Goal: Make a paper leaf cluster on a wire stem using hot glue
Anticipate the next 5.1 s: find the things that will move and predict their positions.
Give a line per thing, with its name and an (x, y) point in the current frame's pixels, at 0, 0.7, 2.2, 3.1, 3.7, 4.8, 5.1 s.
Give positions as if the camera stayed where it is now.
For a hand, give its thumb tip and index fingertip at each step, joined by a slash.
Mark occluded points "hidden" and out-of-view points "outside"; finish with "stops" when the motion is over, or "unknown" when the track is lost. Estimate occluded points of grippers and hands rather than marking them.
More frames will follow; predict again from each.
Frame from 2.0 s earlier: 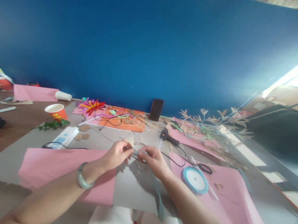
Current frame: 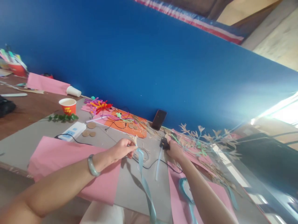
paper leaf cluster on wire stem: (135, 142) (137, 144) (139, 146) stops
black hot glue gun: (165, 144) (174, 157) (159, 164) stops
left hand: (140, 147)/(135, 150) (139, 149)/(135, 153) (142, 149)/(138, 152) (143, 150)/(139, 153) stops
right hand: (169, 150)/(168, 145) (172, 158)/(165, 165) (158, 171)/(160, 188) (160, 172)/(164, 191) (160, 171)/(165, 193) (160, 171)/(163, 189) (160, 171)/(164, 191)

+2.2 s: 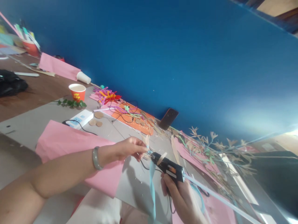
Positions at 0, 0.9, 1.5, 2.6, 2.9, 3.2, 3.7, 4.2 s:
right hand: (165, 174)/(165, 191) (167, 175)/(168, 195) (168, 175)/(170, 199) (169, 175)/(169, 194) (169, 175)/(170, 196) (168, 176)/(169, 193) (167, 176)/(168, 194) (168, 176)/(170, 198)

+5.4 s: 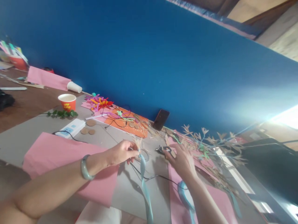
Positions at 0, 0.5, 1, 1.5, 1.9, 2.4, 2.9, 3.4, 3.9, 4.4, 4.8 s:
paper leaf cluster on wire stem: (138, 146) (139, 150) (140, 151) (140, 153) (141, 153) (141, 155) (140, 155) (145, 153) (142, 150) stops
light blue satin ribbon: (145, 190) (155, 199) (159, 200) (158, 200) (159, 207) (159, 212) (160, 207) (160, 197) stops
left hand: (141, 153)/(138, 154) (139, 154)/(137, 155) (136, 154)/(136, 157) (138, 153)/(137, 157) (139, 154)/(138, 158) (141, 157)/(137, 160) (144, 158)/(139, 160) (147, 158)/(142, 161) (144, 156)/(139, 157) (145, 157)/(138, 158) (144, 157)/(143, 159)
right hand: (165, 151)/(168, 149) (144, 160)/(141, 154) (142, 158)/(141, 161) (141, 157)/(141, 162) (141, 161)/(143, 163) (143, 159)/(142, 162) (144, 161)/(143, 162) (141, 162)/(143, 164) (141, 163)/(142, 162) (141, 161)/(141, 163) (142, 160)/(143, 164)

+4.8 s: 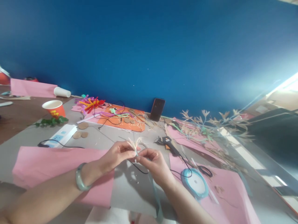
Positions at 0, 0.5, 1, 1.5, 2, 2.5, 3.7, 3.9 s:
paper leaf cluster on wire stem: (135, 147) (135, 145) (134, 145) (133, 146) (133, 145) (133, 146) (131, 141) (131, 141)
light blue satin ribbon: (156, 193) (156, 192) (157, 192) (159, 194) (160, 198) (158, 194) (149, 185) (149, 185)
left hand: (138, 153)/(137, 154) (136, 150)/(133, 154) (135, 152)/(131, 154) (138, 153)/(132, 153) (138, 152)/(132, 152) (138, 157)/(132, 153) (133, 151)/(130, 147) (133, 150)/(130, 147)
right hand: (135, 156)/(137, 160) (136, 158)/(136, 157) (136, 156)/(137, 157) (137, 156)/(139, 157) (138, 151)/(141, 157) (145, 147)/(147, 158) (146, 143)/(149, 148) (152, 137)/(151, 145)

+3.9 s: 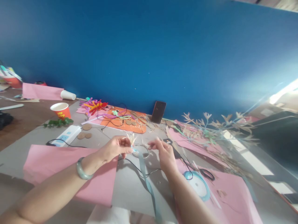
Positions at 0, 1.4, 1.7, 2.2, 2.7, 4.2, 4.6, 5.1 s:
paper leaf cluster on wire stem: (132, 142) (133, 147) stops
light blue satin ribbon: (149, 184) (155, 191) (157, 195) (158, 192) (158, 192) (158, 191) (161, 197) (160, 197)
left hand: (134, 150)/(131, 148) (139, 156)/(134, 153) (139, 157)/(134, 154) (139, 157)/(133, 154) (139, 158)/(134, 155) (139, 156)/(134, 153) (139, 154)/(134, 152) (138, 154)/(135, 154)
right hand: (153, 138)/(152, 146) (142, 149)/(143, 157) (137, 159)/(140, 159) (143, 149)/(145, 156) (137, 155)/(140, 160) (140, 151)/(139, 143) (134, 157)/(137, 160) (136, 156)/(140, 158)

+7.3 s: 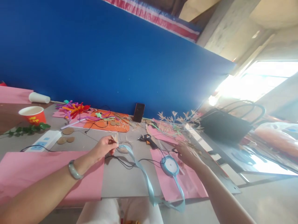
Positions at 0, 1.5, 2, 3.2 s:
light blue satin ribbon: (148, 180) (145, 176) (143, 172) (134, 160)
black-handled scissors: (176, 150) (157, 151) (154, 156) (134, 168)

